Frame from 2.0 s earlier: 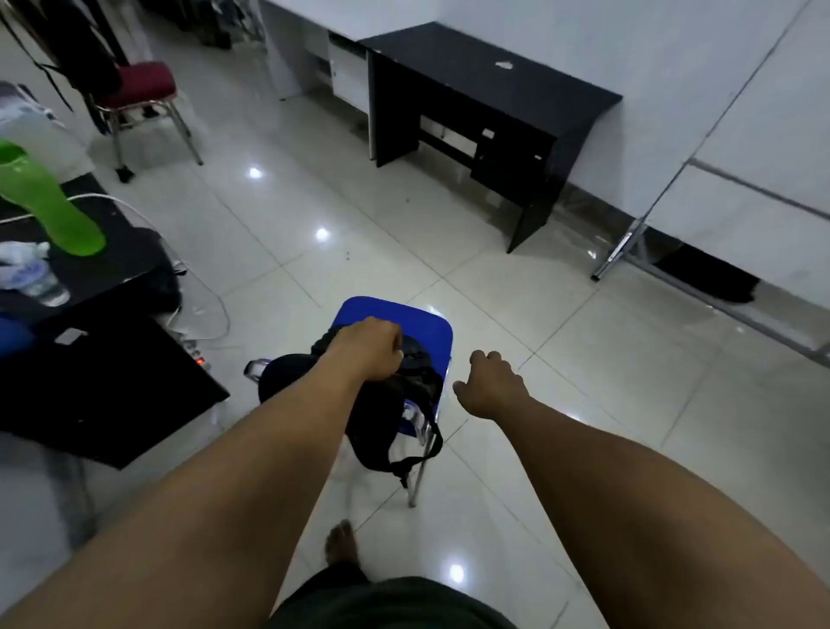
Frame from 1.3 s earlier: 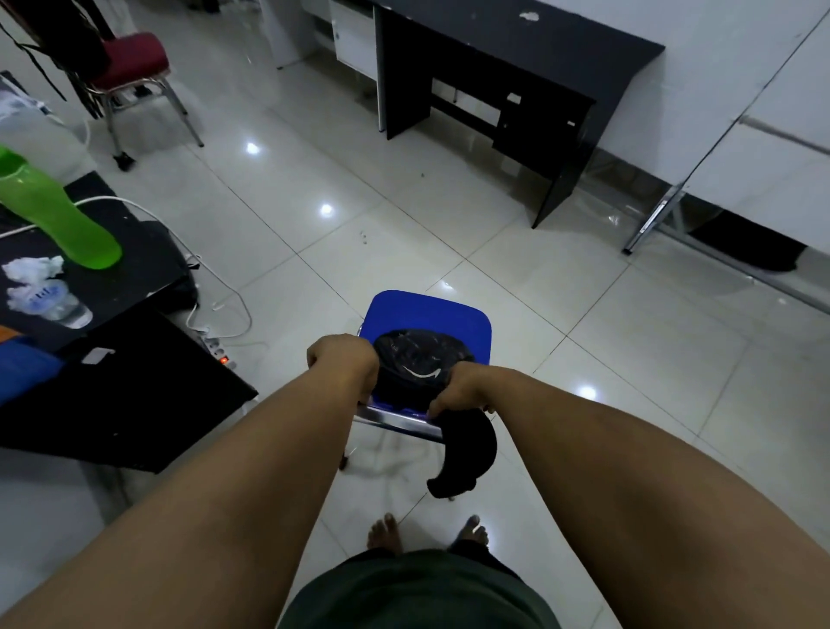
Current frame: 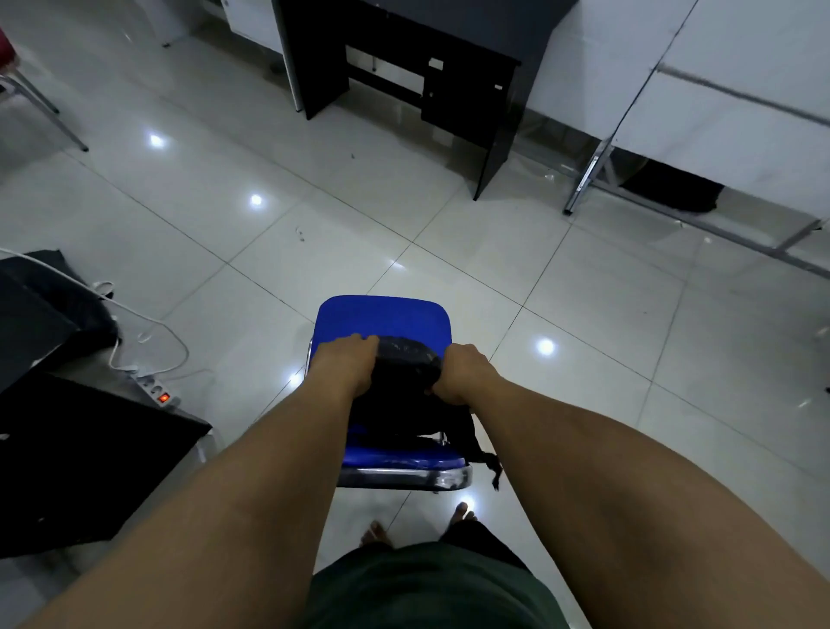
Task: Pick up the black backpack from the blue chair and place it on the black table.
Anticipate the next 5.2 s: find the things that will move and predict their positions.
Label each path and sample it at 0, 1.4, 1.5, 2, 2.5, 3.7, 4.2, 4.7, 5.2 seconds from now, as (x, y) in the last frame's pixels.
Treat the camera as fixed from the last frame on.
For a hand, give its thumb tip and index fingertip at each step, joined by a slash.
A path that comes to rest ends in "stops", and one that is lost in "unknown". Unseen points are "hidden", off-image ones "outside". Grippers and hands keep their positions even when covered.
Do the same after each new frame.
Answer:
black Nike backpack: (402, 392) (529, 304) (535, 296) (540, 279) (548, 190) outside outside (554, 0) (557, 2)
left hand: (361, 376)/(369, 349) (620, 201)/(607, 194) (630, 182)/(624, 184) (559, 180)/(558, 150) (581, 61)/(583, 56) outside outside outside outside
right hand: (431, 388)/(445, 372) (626, 227)/(620, 229) (633, 216)/(625, 220) (647, 174)/(633, 174) (660, 74)/(643, 72) outside outside outside outside

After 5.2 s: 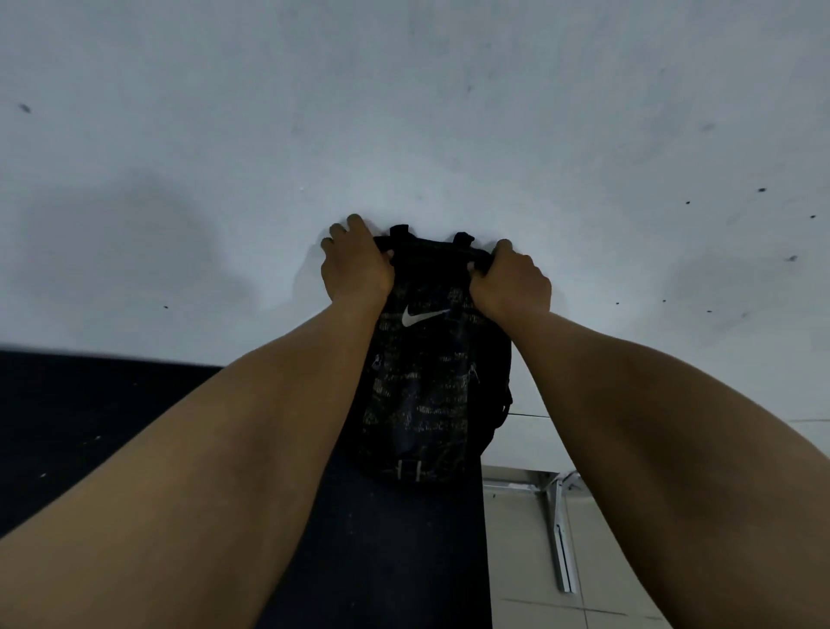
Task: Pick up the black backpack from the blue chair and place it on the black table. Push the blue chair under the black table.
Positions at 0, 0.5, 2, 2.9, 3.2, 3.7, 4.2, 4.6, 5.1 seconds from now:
black Nike backpack: (428, 361) (426, 356) (397, 332) stops
left hand: (384, 250)/(361, 234) (397, 294)/(372, 261) outside outside unknown
right hand: (474, 263)/(493, 258) (477, 289)/(500, 263) outside outside unknown

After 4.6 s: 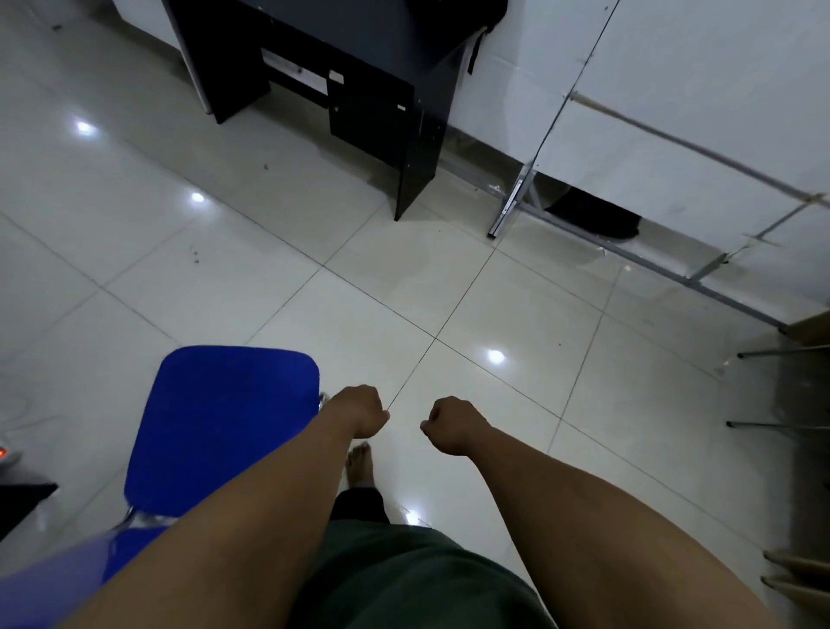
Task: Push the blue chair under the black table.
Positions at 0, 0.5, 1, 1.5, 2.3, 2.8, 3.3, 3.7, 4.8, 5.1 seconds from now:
blue chair with chrome frame: (220, 447) (220, 447) (220, 447) (220, 447) (239, 437) (247, 434) (247, 432) (251, 420) (250, 366) (244, 351)
left hand: (386, 408)/(373, 412) (381, 553)/(364, 542) (272, 604)/(267, 583) outside/(176, 613) outside/(32, 624) outside/(25, 602) outside/(25, 587) outside/(47, 558) (93, 475)/(120, 436) (94, 435)/(116, 400)
right hand: (427, 422)/(436, 425) (419, 558)/(432, 553) (318, 609)/(339, 591) outside outside outside outside/(86, 599) (125, 601)/(110, 565) (197, 448)/(182, 439) (185, 412)/(176, 402)

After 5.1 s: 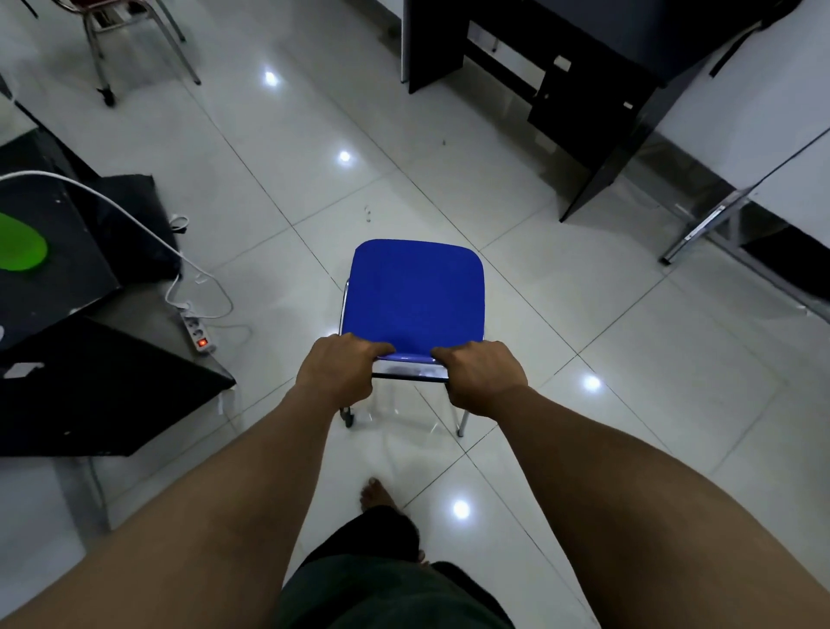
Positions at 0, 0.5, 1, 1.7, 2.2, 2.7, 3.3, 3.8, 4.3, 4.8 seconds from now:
blue chair with chrome frame: (414, 316) (415, 281) (416, 268) (430, 240) (445, 202) (443, 180) (420, 149) (401, 119) (382, 81) (360, 67)
left hand: (373, 369)/(391, 344) (389, 330)/(405, 307) (401, 323)/(416, 296) (427, 289)/(436, 261) (446, 248)/(453, 228) (453, 224)/(459, 201) (424, 186)/(430, 165) (399, 152)/(405, 133) (372, 109)/(382, 93) (339, 92)/(356, 77)
right hand: (448, 374)/(439, 362) (462, 330)/(449, 320) (474, 319)/(455, 305) (491, 281)/(472, 269) (511, 228)/(489, 223) (512, 203)/(491, 199) (481, 170)/(463, 167) (452, 145)/(434, 142) (427, 105)/(415, 102) (400, 95)/(386, 90)

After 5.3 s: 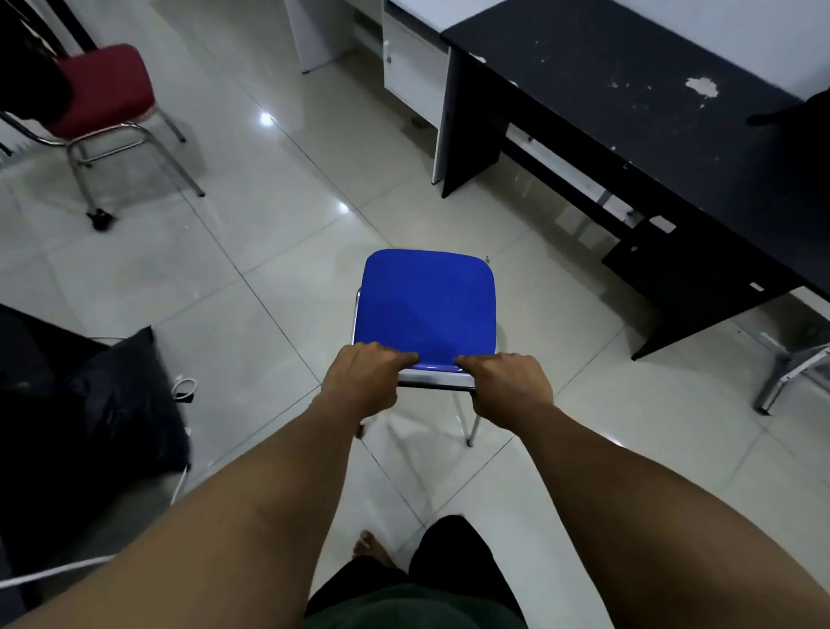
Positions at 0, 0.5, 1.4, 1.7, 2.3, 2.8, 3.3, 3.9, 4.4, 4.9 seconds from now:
blue chair with chrome frame: (425, 324) (396, 282) (373, 200) (389, 175) (397, 146) (406, 131) (446, 112) (493, 98) (511, 93) (530, 83)
left hand: (391, 377)/(417, 353) (341, 327)/(368, 308) (345, 241)/(368, 228) (355, 212)/(376, 201) (367, 177)/(389, 171) (370, 151)/(394, 150) (410, 130)/(431, 128) (455, 113)/(475, 110) (483, 102)/(501, 98) (510, 87)/(527, 81)
right hand: (479, 383)/(460, 364) (426, 342)/(411, 325) (408, 262)/(401, 245) (415, 232)/(410, 215) (411, 201)/(414, 188) (404, 186)/(410, 170) (438, 160)/(444, 146) (489, 141)/(495, 126) (516, 130)/(520, 115) (540, 112)/(545, 98)

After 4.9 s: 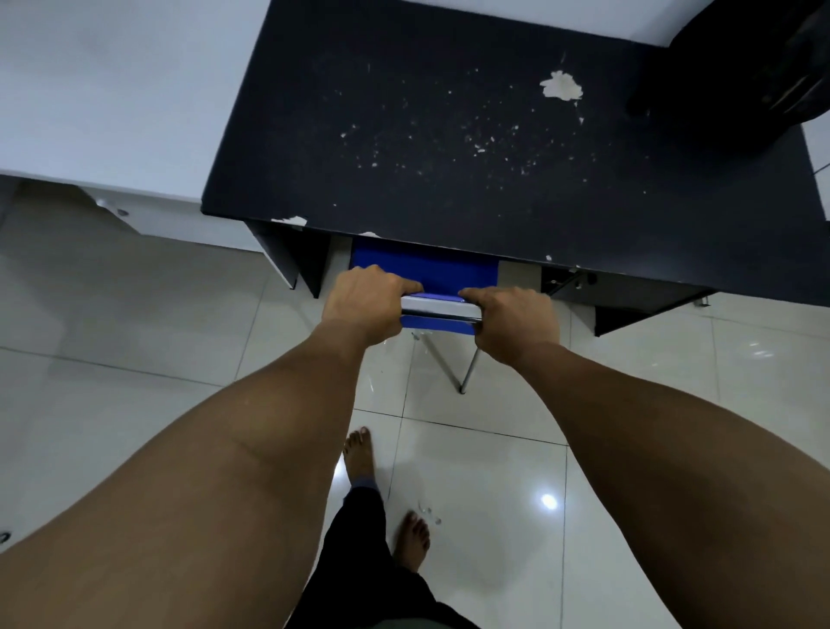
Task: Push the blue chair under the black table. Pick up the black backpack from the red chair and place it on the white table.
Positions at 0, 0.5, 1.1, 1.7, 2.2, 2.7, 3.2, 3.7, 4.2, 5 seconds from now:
left hand: (407, 305)/(421, 278) (386, 271)/(404, 242) (393, 273)/(405, 253) (399, 258)/(416, 236) (408, 259)/(421, 236) (405, 257)/(420, 238) (392, 261)/(396, 241) (389, 353)/(386, 327) (325, 588)/(322, 543) outside
right hand: (474, 319)/(462, 289) (451, 290)/(445, 262) (467, 280)/(449, 254) (473, 269)/(458, 242) (472, 273)/(465, 243) (471, 271)/(464, 245) (485, 278)/(480, 263) (494, 356)/(498, 357) (424, 564)/(448, 542) outside

